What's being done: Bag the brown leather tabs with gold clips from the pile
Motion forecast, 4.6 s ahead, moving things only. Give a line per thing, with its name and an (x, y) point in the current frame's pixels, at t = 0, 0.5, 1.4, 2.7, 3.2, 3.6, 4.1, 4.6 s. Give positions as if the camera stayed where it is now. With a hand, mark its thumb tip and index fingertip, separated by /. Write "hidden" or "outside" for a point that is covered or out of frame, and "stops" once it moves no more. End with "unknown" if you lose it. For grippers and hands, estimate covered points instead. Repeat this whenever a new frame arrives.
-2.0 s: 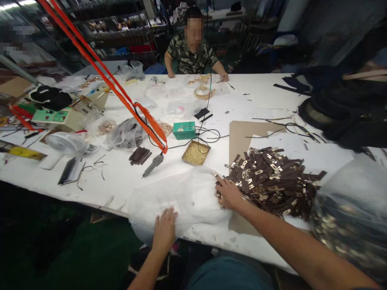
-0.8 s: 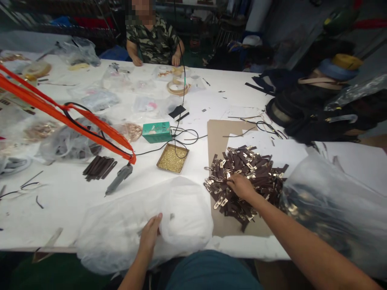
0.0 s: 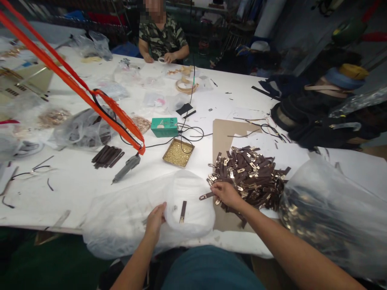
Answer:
brown leather tab with gold clip: (207, 196) (186, 208) (186, 208) (186, 208) hidden hidden hidden hidden
pair of brown tabs with gold clips: hidden hidden (241, 171) (198, 200) (188, 209) (188, 209) hidden hidden
pair of brown tabs with gold clips: hidden hidden hidden hidden (213, 181) (212, 181) (181, 212) hidden
right hand: (213, 190)/(211, 192) (227, 183)/(227, 178) (239, 173)/(239, 175) (207, 189)/(207, 184) (213, 186)/(217, 183) (216, 183)/(218, 183) (209, 187)/(211, 173) (216, 181)/(215, 180)

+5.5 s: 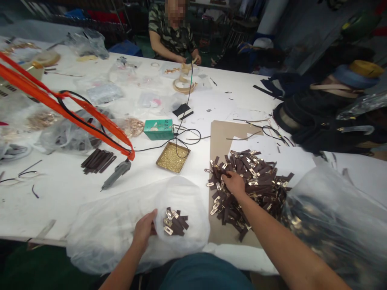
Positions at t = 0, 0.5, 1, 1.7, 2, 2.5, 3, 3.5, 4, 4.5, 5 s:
small bunch of brown tabs with gold clips: (224, 175) (220, 188) (186, 215) (187, 209) (187, 209) (187, 209) hidden hidden hidden hidden hidden
small bunch of brown tabs with gold clips: hidden hidden hidden hidden hidden hidden (210, 171) (209, 171) (212, 166) (213, 163) hidden
right hand: (223, 175)/(225, 175) (218, 186)/(222, 196) (186, 207)/(189, 207) (221, 204)/(218, 198) (219, 200)/(219, 202) (201, 188)/(202, 184) (214, 177)/(214, 176) (208, 174)/(210, 168) (215, 167)/(216, 169) (215, 167)/(215, 166) unknown

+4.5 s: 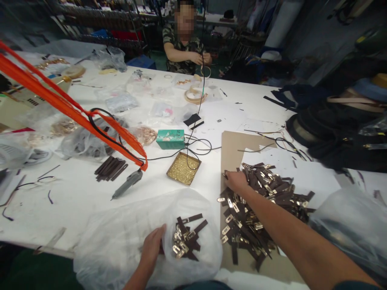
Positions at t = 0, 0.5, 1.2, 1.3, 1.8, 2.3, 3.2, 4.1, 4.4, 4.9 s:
pair of brown tabs with gold clips: hidden hidden (235, 181) (235, 181) (237, 180) (224, 195) hidden hidden hidden hidden
pair of brown tabs with gold clips: hidden hidden hidden hidden hidden hidden hidden (240, 208) (236, 210) (222, 213)

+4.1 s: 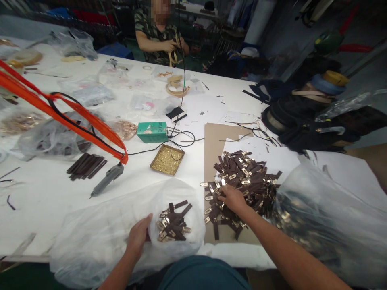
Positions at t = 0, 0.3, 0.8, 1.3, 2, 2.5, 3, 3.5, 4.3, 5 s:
white translucent plastic bag: (134, 232) (134, 233) (133, 232) (131, 231) (132, 231) (132, 230) (133, 230) (134, 229) (136, 227) (140, 223)
pair of brown tabs with gold clips: (220, 192) (217, 193) (203, 197) (187, 214) hidden hidden hidden hidden hidden hidden
small bunch of brown tabs with gold clips: hidden hidden hidden hidden (214, 231) (214, 231) (214, 226) (215, 214) (215, 216) hidden
right hand: (221, 196)/(222, 193) (219, 200)/(221, 197) (208, 204)/(212, 205) (192, 217)/(195, 209) (216, 220)/(214, 217) (227, 214)/(230, 216) (209, 221)/(212, 212) (219, 220)/(218, 219) (218, 223)/(216, 220) (240, 229)/(250, 223)

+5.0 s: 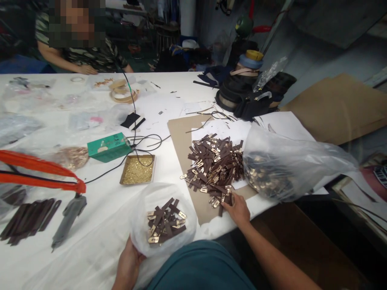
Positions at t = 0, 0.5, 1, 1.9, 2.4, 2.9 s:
pair of brown tabs with gold clips: (226, 197) (232, 197) (222, 200) (183, 217) (176, 216) (176, 216)
right hand: (225, 201)/(231, 192) (234, 200)/(233, 200) (220, 204)/(220, 194) (196, 217)/(192, 208) (219, 196)/(217, 191) (221, 190)/(219, 190)

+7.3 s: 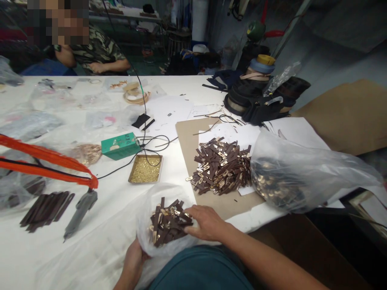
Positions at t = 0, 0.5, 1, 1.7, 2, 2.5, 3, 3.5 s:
white translucent plastic bag: (132, 243) (130, 244) (129, 242) (127, 250) stops
small bunch of brown tabs with gold clips: (184, 217) (176, 223) hidden hidden hidden hidden hidden hidden
pair of brown tabs with gold clips: hidden (198, 189) (176, 207) hidden hidden hidden hidden hidden
small bunch of brown tabs with gold clips: hidden hidden hidden (200, 185) (198, 187) (196, 184) (196, 187) (176, 210)
left hand: (148, 233)/(153, 233) (146, 232)/(153, 234) (142, 224)/(144, 228) stops
right hand: (191, 222)/(189, 211) (204, 195)/(202, 191) (184, 208)/(182, 199) (206, 186)/(203, 186) (202, 192)/(195, 186) (203, 185)/(204, 186) (203, 189)/(201, 187) (183, 210)/(181, 203)

